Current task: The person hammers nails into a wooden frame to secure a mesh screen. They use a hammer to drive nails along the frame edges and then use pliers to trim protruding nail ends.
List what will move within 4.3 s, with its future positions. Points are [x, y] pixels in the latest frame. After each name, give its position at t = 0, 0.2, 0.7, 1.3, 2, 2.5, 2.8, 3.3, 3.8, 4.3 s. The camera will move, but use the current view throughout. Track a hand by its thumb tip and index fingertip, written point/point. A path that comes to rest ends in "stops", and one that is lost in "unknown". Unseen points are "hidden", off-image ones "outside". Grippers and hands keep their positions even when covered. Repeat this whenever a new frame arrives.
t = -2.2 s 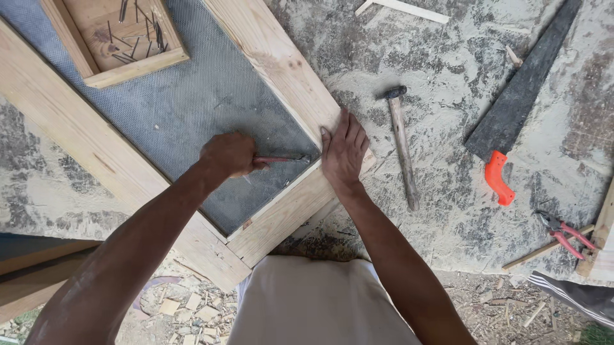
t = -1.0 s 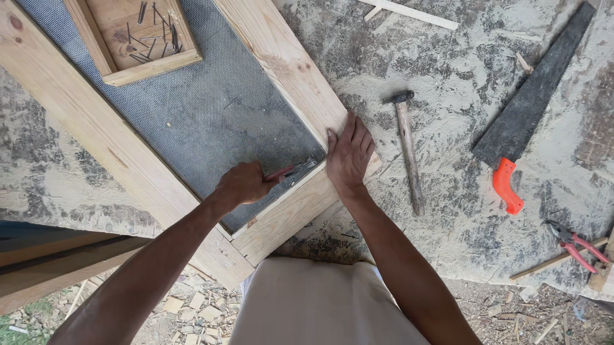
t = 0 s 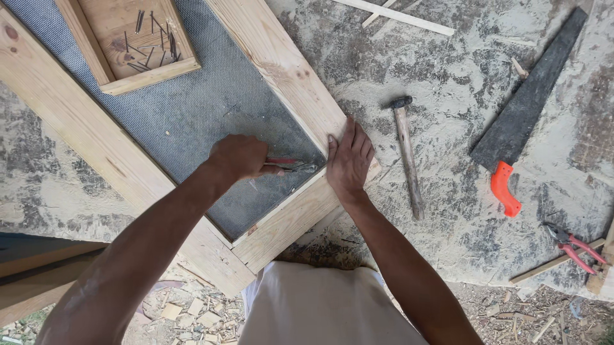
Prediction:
metal pincers with dark red handles: [281, 165] [285, 158] [305, 139] [312, 136] [315, 157] [310, 169] [307, 178] [296, 189] [288, 194] [289, 175]
left hand: [283, 173]/[254, 168] [286, 167]/[260, 160] [296, 121]/[290, 118] [333, 119]/[310, 109] [306, 165]/[292, 137] [307, 186]/[302, 181] [289, 198]/[290, 197] [304, 202]/[285, 199] [293, 205]/[288, 212] [278, 190]/[282, 191]

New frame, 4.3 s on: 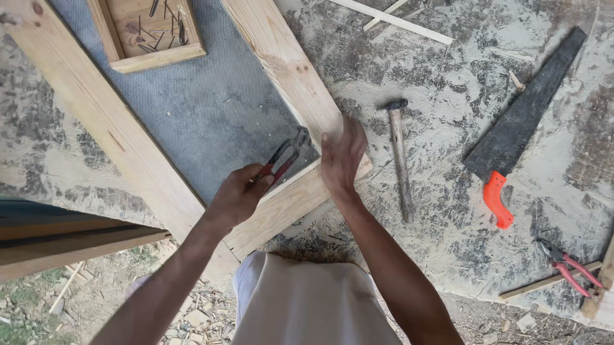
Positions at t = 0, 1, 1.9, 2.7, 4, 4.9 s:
metal pincers with dark red handles: [278, 161] [274, 198] [273, 181] [271, 170] [281, 168] [279, 172]
left hand: [266, 174]/[271, 176] [273, 187]/[272, 219] [277, 180]/[279, 184] [274, 168]/[275, 173] [279, 177]/[278, 180] [276, 180]/[276, 182]
right hand: [326, 135]/[344, 115] [282, 191]/[274, 195] [282, 183]/[269, 182] [273, 177]/[263, 180] [272, 183]/[268, 186] [339, 165]/[341, 159]

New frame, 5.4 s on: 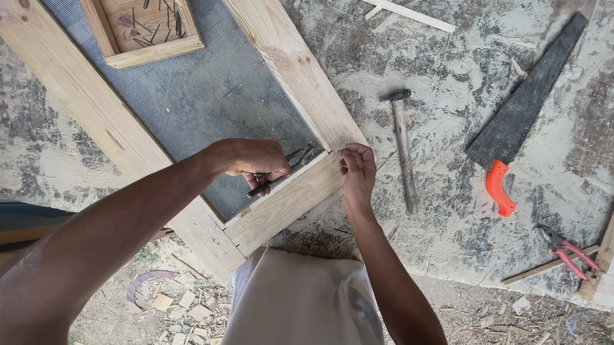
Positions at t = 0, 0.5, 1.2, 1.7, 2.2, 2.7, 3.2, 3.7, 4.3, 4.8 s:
right hand: [345, 154]/[348, 146] [337, 160]/[339, 154] [339, 160]/[341, 155] [337, 163]/[340, 157] [337, 164]/[340, 158] [331, 163]/[334, 157] [287, 174]/[280, 176] [286, 173]/[283, 175] [279, 170]/[275, 169] [275, 166]/[268, 166]

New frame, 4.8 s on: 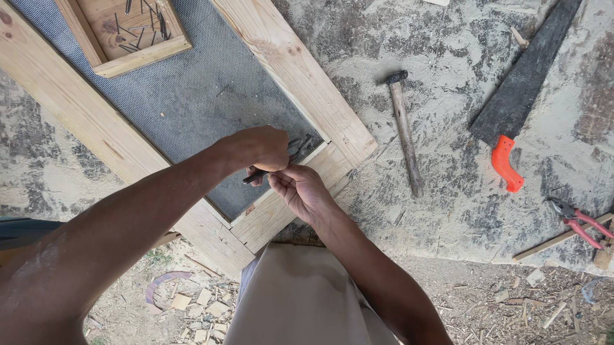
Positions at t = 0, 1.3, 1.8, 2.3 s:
metal pincers with dark red handles: [280, 157] [288, 172] [290, 172] [282, 183]
left hand: [280, 163]/[273, 174] [292, 178]/[278, 201] [292, 181]/[279, 202] [286, 185]/[277, 209]
right hand: [274, 162]/[267, 162] [316, 108]/[334, 84] stops

